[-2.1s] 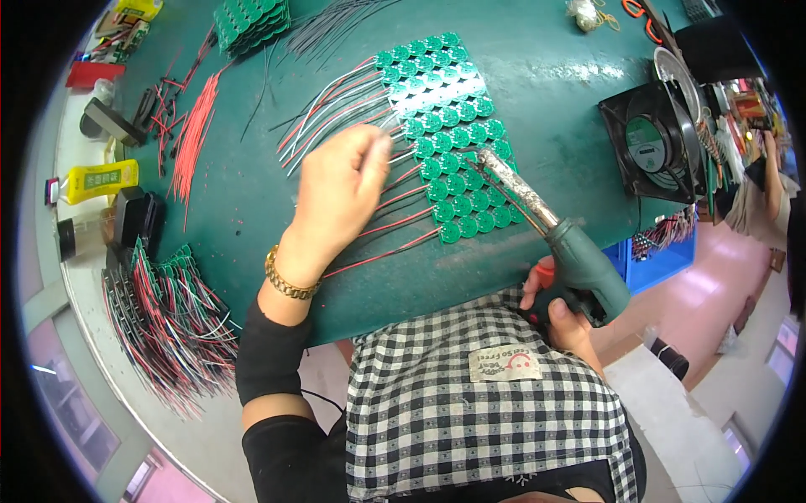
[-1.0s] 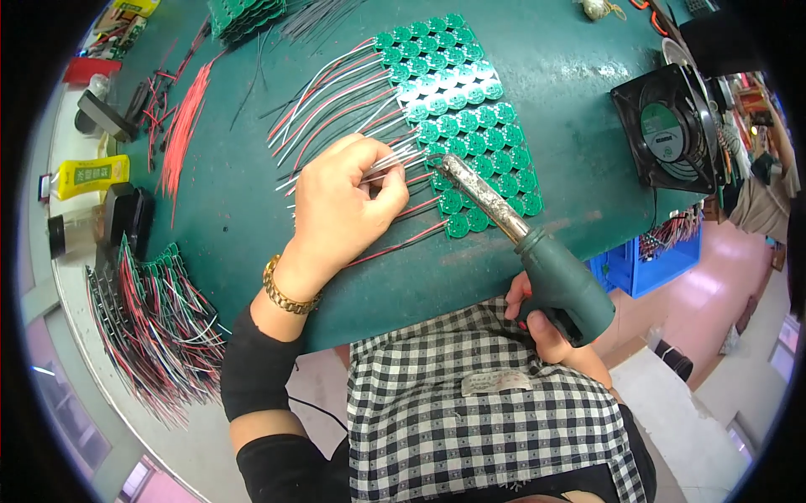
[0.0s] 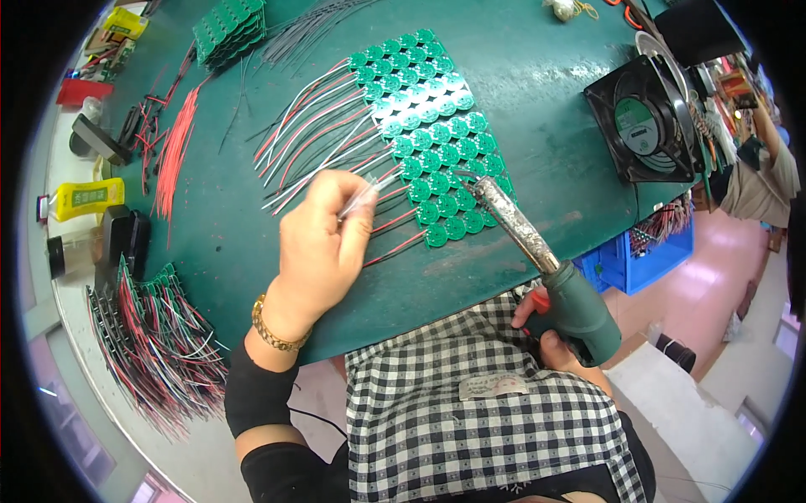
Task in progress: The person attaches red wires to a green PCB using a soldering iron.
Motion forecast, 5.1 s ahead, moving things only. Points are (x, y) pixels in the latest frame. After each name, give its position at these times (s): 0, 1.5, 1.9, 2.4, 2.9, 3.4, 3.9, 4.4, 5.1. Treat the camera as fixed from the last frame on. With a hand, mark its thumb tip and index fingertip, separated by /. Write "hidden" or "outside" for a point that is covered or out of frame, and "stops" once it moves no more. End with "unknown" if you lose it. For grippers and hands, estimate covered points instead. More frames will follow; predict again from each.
green soldering gun: (565, 283) (554, 289) (550, 303) (541, 305) (550, 302) (559, 301) (547, 317) (555, 315) (561, 313)
bunch of white wires: (356, 201) (351, 186) (381, 235) (383, 236) (382, 235) (382, 233) (394, 254) (399, 258) (391, 247)
left hand: (368, 199)/(364, 194) (358, 195)/(364, 183) (384, 236)/(384, 232) (387, 237)/(383, 237) (388, 234)/(383, 235) (390, 239)/(387, 236) (402, 252)/(397, 245) (405, 252)/(396, 249) (402, 249)/(399, 237)
right hand: (537, 341)/(527, 295) (531, 338)/(522, 290) (515, 348)/(518, 315) (525, 350)/(516, 317) (522, 338)/(520, 312) (537, 328)/(529, 311) (527, 359)/(524, 325) (529, 355)/(523, 328) (530, 349)/(527, 327)

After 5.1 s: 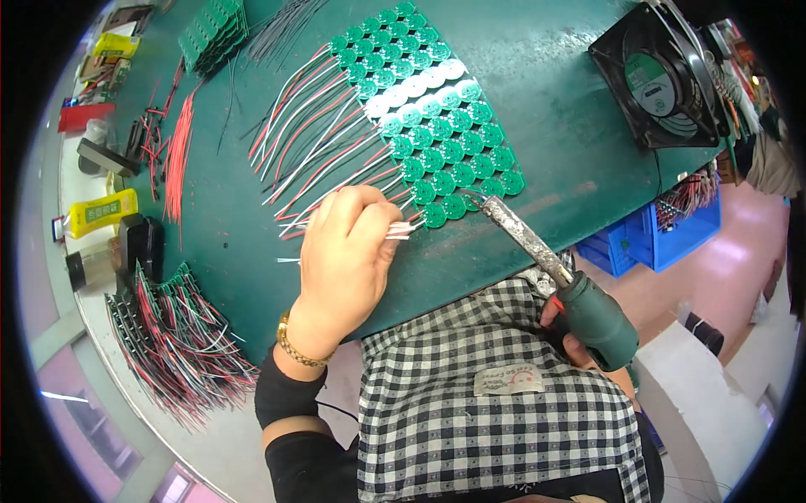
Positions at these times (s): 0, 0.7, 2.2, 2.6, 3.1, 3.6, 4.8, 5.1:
green soldering gun: (581, 296) (580, 296) (595, 294) (585, 290) (605, 289) (610, 281) (583, 279) (582, 280)
bunch of white wires: (390, 231) (388, 242) (399, 242) stops
left hand: (403, 233)/(396, 221) (411, 229)/(407, 217) (425, 233)/(415, 226) (423, 230)/(422, 223) (422, 228)/(420, 223) (425, 229)/(422, 225) (419, 230)/(417, 224) (418, 228)/(417, 223)
right hand: (547, 335)/(545, 310) (548, 336)/(546, 307) (565, 337)/(556, 312) (565, 334)/(551, 316) (572, 344)/(557, 297) (593, 335)/(564, 282) (580, 330)/(552, 305) (578, 330)/(552, 304)

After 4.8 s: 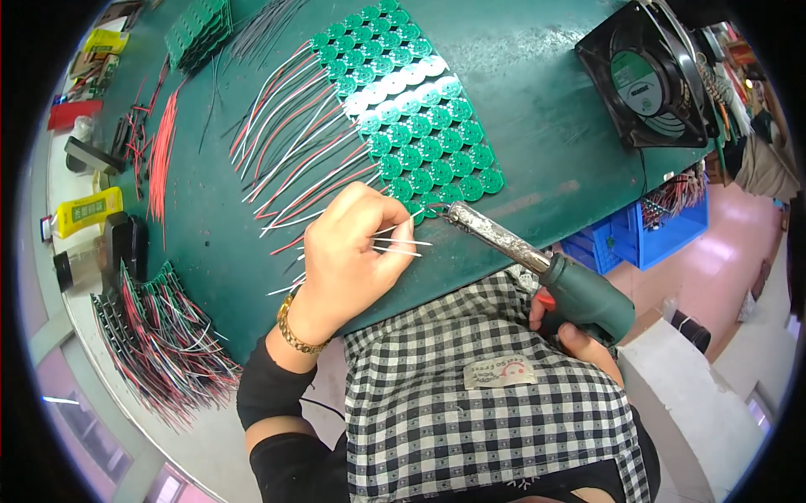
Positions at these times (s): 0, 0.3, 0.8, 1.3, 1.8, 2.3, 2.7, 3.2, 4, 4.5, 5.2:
green soldering gun: (567, 278) (566, 279) (590, 269) (586, 266) (586, 264) (580, 263) (571, 267) (551, 269) (566, 266) (556, 267) (574, 257)
bunch of white wires: (384, 240) (385, 240) (385, 242) (384, 240) (386, 241) (280, 218) (367, 199) (369, 210) (374, 212) stops
left hand: (401, 228)/(399, 223) (401, 227)/(399, 221) (400, 226)/(397, 224) (400, 228)/(396, 223) (411, 236)/(397, 216) (286, 211)/(305, 212) (384, 197)/(377, 193) (383, 204)/(373, 205) (389, 206)/(380, 206) (387, 205)/(379, 203) unknown
right hand: (564, 329)/(535, 304) (562, 329)/(536, 302) (576, 323)/(549, 268) (573, 324)/(544, 273) (571, 320)/(545, 274) (568, 321)/(538, 281) (556, 324)/(533, 295) (536, 320)/(521, 305) (550, 330)/(530, 280) (545, 327)/(525, 288) (560, 321)/(540, 268)

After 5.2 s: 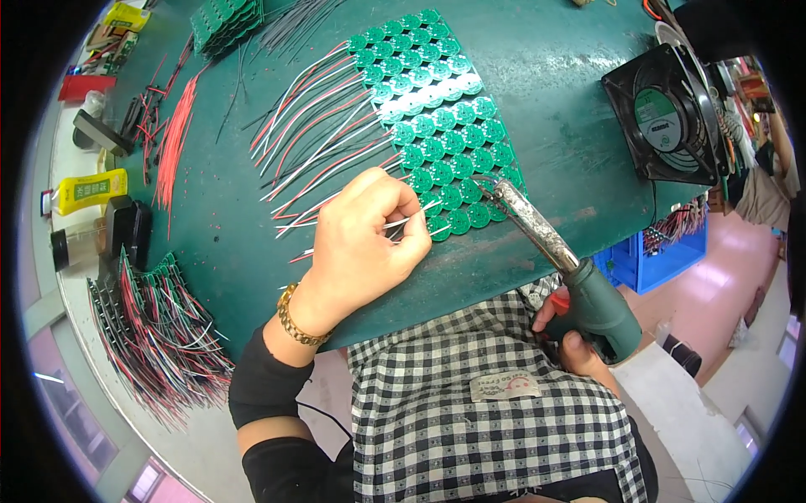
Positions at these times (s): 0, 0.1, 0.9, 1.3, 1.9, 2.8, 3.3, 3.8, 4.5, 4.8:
green soldering gun: (584, 280) (585, 280) (572, 264) (573, 268) (584, 267) (585, 259) (559, 253) (548, 248) (614, 245) (621, 264)
bunch of white wires: (400, 222) (400, 222) (395, 204) (397, 205) (398, 203) (351, 199) (382, 173) (379, 170) (378, 171) (385, 154)
right hand: (569, 341)/(550, 289) (569, 340)/(551, 289) (557, 327)/(539, 286) (558, 334)/(537, 284) (567, 333)/(548, 279) (567, 325)/(552, 263) (537, 320)/(530, 287) (529, 312)/(525, 299) (600, 310)/(576, 260) (597, 334)/(585, 278)

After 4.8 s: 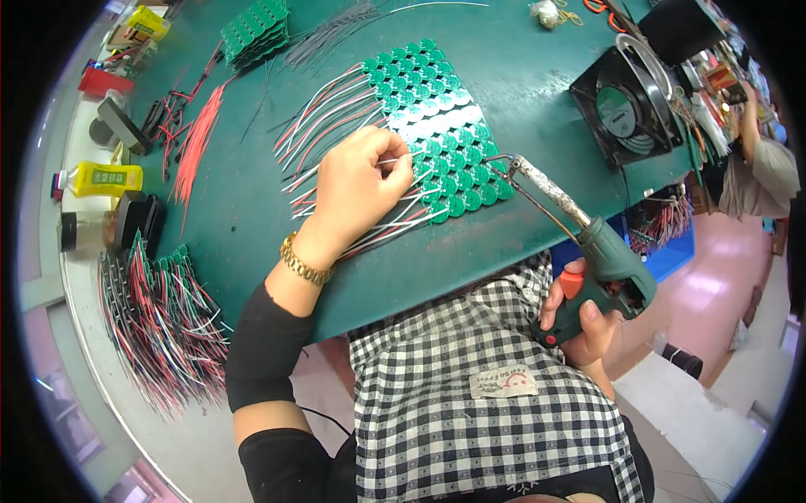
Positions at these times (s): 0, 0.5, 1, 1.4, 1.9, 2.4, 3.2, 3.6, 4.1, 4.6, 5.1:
green soldering gun: (601, 241) (590, 252) (614, 210) (612, 178) (569, 106) (588, 163) (660, 216) (618, 187) (582, 261) (566, 294) (552, 300)
thin black wire: (258, 104) hidden hidden hidden (272, 97) (271, 79) hidden hidden hidden hidden hidden
single white wire: hidden hidden hidden hidden hidden hidden outside (389, 84) (398, 209) (392, 215) (388, 215)
left hand: (403, 161)/(399, 159) (398, 123)/(395, 79) (402, 169)/(393, 104) (366, 153)/(363, 110) (273, 104)/(258, 109) (266, 102)/(261, 106) (487, 35)/(488, 25) (401, 96)/(396, 90) (404, 213)/(401, 210) (403, 214)/(395, 214) (399, 215)/(394, 214)
right hand: (588, 305)/(570, 261) (569, 315)/(559, 265) (597, 266)/(584, 220) (594, 228)/(580, 190) (570, 170)/(544, 133) (581, 242)/(561, 192) (600, 278)/(614, 216) (588, 261)/(584, 205) (560, 329)/(545, 281) (535, 362)/(533, 313) (522, 362)/(518, 322)

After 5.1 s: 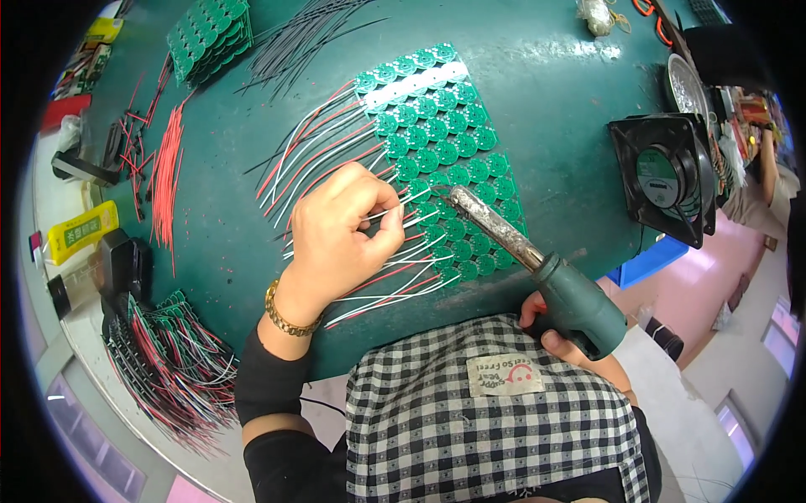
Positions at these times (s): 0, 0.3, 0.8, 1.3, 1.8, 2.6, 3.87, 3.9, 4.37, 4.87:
green soldering gun: (557, 278) (552, 275) (608, 276) (623, 226) (623, 231) (602, 253) (609, 227) (608, 226) (581, 240) (555, 266)
single white wire: (382, 214) (379, 213) (383, 213) (379, 214) (350, 218) (350, 218) (350, 218) (350, 218) hidden hidden
bunch of white wires: hidden hidden hidden hidden hidden (402, 20) (207, 156) (232, 157) (382, 189) (381, 200)
left hand: (392, 210)/(387, 211) (390, 207)/(386, 209) (390, 207)/(386, 209) (386, 209)/(381, 211) (378, 91)/(368, 78) (384, 17)/(384, 16) (195, 179)/(205, 164) (219, 177)/(225, 164) (388, 184)/(384, 185) (386, 195)/(381, 196)
right hand: (535, 344)/(524, 300) (532, 334)/(526, 325) (571, 336)/(564, 279) (609, 298)/(588, 239) (601, 299)/(585, 238) (568, 322)/(561, 253) (588, 302)/(572, 238) (588, 301)/(572, 238) (571, 318)/(544, 258) (534, 330)/(524, 310)

